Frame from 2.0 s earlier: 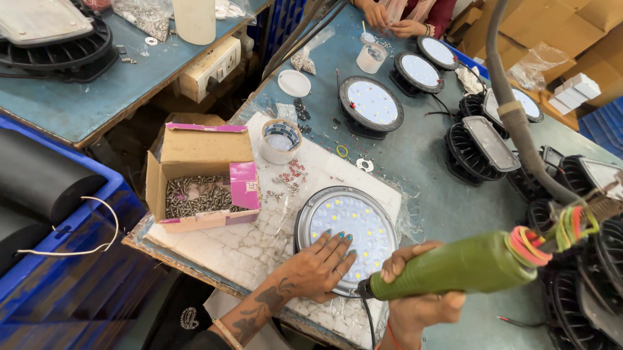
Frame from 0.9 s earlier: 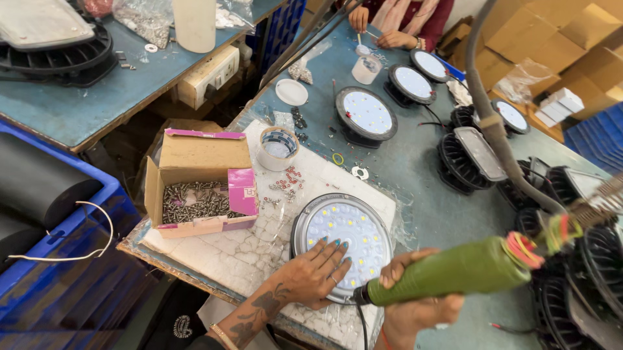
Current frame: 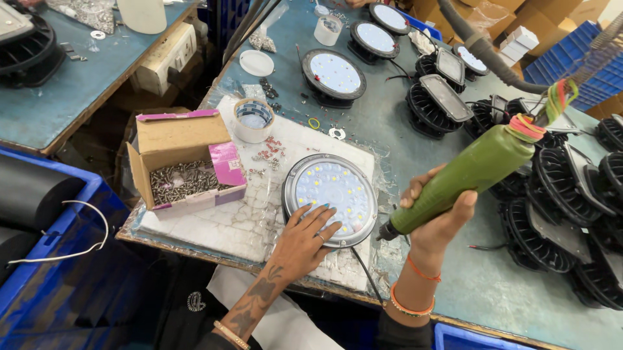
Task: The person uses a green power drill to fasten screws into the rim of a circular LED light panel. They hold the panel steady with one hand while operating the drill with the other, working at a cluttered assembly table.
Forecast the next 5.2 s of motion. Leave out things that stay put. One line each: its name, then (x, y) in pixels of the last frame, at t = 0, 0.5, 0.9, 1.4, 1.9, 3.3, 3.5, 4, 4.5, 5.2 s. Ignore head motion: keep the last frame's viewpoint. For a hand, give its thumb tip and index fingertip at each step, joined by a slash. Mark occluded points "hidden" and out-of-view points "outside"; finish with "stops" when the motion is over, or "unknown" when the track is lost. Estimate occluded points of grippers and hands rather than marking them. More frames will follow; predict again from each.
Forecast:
green power drill: (459, 178) (472, 183) (453, 185) (446, 204) (454, 207) (453, 226) (438, 217) (428, 212) stops
left hand: (329, 248)/(339, 223) (312, 267)/(324, 252) (245, 231)/(251, 217) (293, 248)/(319, 203) (303, 241)/(313, 219) (332, 250)/(336, 238) stops
right hand: (478, 199)/(435, 176) (488, 206)/(446, 184) (466, 211)/(424, 185) (462, 225)/(423, 198) (472, 230)/(431, 203) (509, 255)/(430, 223) (497, 239)/(420, 212) (487, 233)/(412, 207) (490, 238)/(412, 208) (491, 240)/(415, 208)

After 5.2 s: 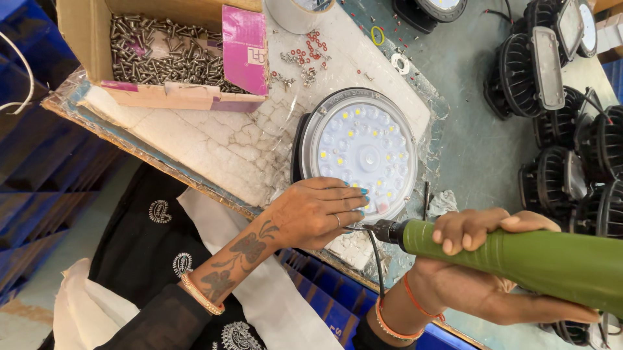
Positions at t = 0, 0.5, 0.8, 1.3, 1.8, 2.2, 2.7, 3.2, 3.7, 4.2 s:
green power drill: (516, 257) (513, 255) (510, 262) (494, 281) (522, 260) (494, 263) (509, 251) (506, 266) (513, 279) (572, 256)
left hand: (348, 225)/(358, 215) (347, 222)/(359, 213) (350, 223)/(359, 214) (344, 226)/(358, 215) (347, 218)/(377, 202) (353, 211)/(367, 192) (351, 211)/(368, 195) (351, 209)/(368, 193) (350, 209)/(367, 193) (330, 216)/(366, 195)
right hand: (587, 335)/(501, 242) (590, 344)/(497, 247) (569, 346)/(497, 251) (523, 267)/(496, 266) (594, 331)/(497, 245) (530, 278)/(518, 248) (547, 307)/(500, 242) (539, 298)/(504, 249) (551, 346)/(501, 256) outside/(573, 247)

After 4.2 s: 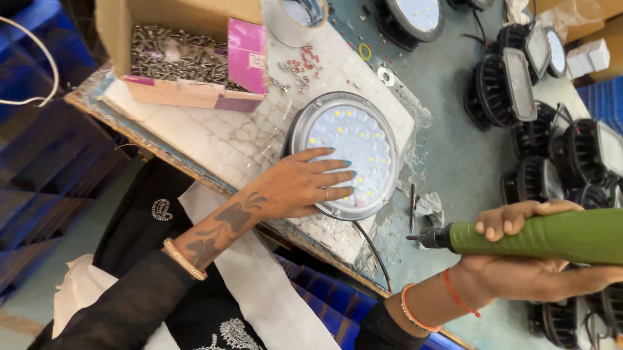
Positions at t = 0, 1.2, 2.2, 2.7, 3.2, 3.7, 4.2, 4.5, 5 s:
green power drill: (535, 236) (575, 203) (604, 230) (595, 218) (561, 215) (515, 221) (508, 214) (516, 201) (554, 201)
small metal screw: hidden hidden hidden hidden hidden hidden hidden (331, 210) (342, 223)
left hand: (319, 211)/(351, 189) (303, 198)/(346, 155) (326, 110)/(324, 82) (327, 215)/(345, 172) (185, 44)/(186, 41) (196, 48)/(206, 44) (254, 82)/(260, 61) (327, 213)/(326, 203) (334, 228)/(338, 219)
right hand: (619, 292)/(535, 228) (610, 247)/(526, 194) outside/(567, 219) outside/(544, 209) (594, 270)/(509, 212) (569, 266)/(493, 214) (568, 258)/(493, 205) (576, 252)/(496, 198) (592, 258)/(471, 195)

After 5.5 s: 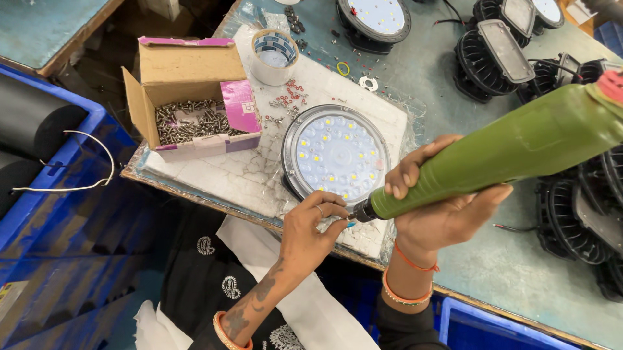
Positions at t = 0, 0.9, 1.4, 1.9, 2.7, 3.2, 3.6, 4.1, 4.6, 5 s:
green power drill: (492, 156) (461, 150) (455, 145) (460, 157) (493, 196) (552, 177) (608, 192) (608, 209) (545, 180) (516, 172)
small metal screw: (349, 217) hidden hidden hidden hidden hidden hidden hidden (357, 242) (357, 233)
left hand: (345, 223)/(345, 214) (342, 224)/(341, 207) (342, 222)/(340, 198) (324, 218)/(345, 174) (326, 217)/(337, 174) (319, 214)/(337, 169) (367, 240)/(386, 225) (417, 273)/(413, 269) (350, 247)/(355, 238) (345, 239)/(355, 228)
right hand: (520, 195)/(429, 165) (471, 189)/(409, 155) (468, 181)/(405, 154) (482, 195)/(412, 165) (592, 244)/(491, 191) outside/(545, 173) outside/(593, 193) outside/(591, 208) outside/(506, 188) (584, 216)/(456, 186)

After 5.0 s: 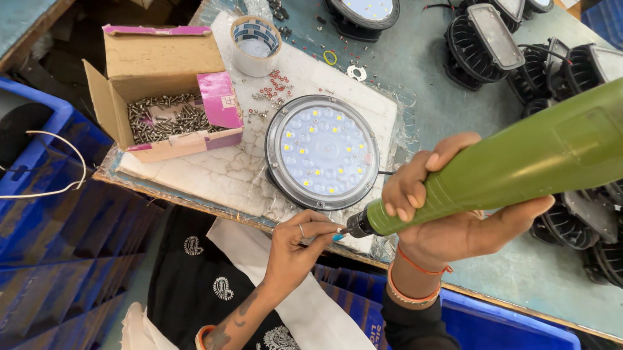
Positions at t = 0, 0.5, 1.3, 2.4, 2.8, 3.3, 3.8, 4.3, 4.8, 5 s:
green power drill: (501, 167) (422, 201) (430, 181) (448, 162) (438, 166) (432, 168) (432, 174) (433, 172) (436, 194) (449, 206)
small metal screw: (343, 231) (333, 231) (318, 229) (322, 206) hidden hidden hidden hidden hidden hidden
left hand: (331, 237)/(341, 226) (311, 236)/(319, 228) (305, 239)/(310, 229) (324, 219)/(325, 208) (325, 223)/(320, 205) (321, 225)/(318, 205) (320, 218)/(316, 207) (321, 219)/(319, 191) (323, 217)/(323, 168) (325, 219)/(325, 169)
right hand: (571, 212)/(440, 183) (497, 192)/(453, 177) (540, 209)/(421, 178) (508, 197)/(413, 164) (489, 201)/(404, 167) (484, 207)/(402, 166) (475, 217)/(399, 173) (474, 213)/(397, 170) (488, 245)/(406, 182) (489, 253)/(414, 190)

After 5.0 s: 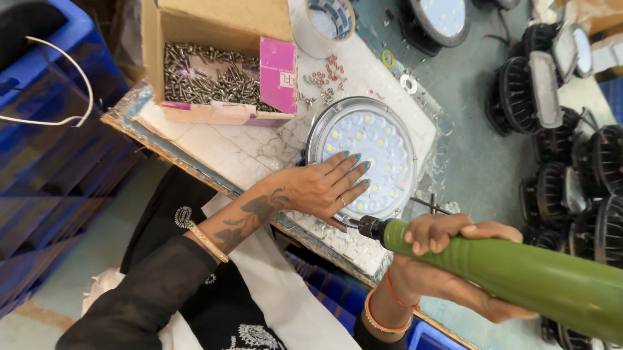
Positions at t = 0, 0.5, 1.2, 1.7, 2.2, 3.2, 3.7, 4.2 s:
green power drill: (501, 267) (499, 260) (485, 257) (485, 242) (483, 235) (485, 233) (489, 234) (493, 229)
right hand: (529, 328)/(469, 239) (527, 321)/(489, 232) (523, 253)/(482, 236) (511, 294)/(482, 221) (510, 283)/(477, 216) (516, 286)/(477, 218) (531, 292)/(478, 218) (539, 297)/(481, 213)

